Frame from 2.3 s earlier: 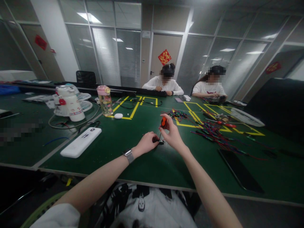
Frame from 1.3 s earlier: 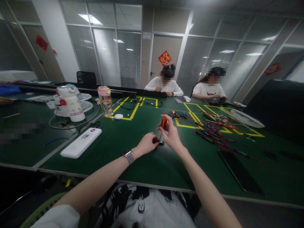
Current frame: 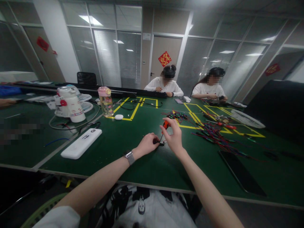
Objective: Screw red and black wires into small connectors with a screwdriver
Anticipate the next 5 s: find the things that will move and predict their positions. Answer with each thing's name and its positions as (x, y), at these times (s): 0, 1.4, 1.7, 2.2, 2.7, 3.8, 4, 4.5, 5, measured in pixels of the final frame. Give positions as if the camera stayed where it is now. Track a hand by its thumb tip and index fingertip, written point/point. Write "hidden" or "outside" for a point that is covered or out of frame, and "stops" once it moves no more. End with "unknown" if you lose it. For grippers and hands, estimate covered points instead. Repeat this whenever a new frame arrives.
right hand: (163, 126)/(163, 120) (167, 123)/(168, 116) (166, 124)/(165, 117) (169, 121)/(165, 117) (171, 121)/(168, 121) (174, 119)/(170, 120) (172, 121)/(170, 121) (172, 121)/(168, 117) (172, 120)/(169, 120)

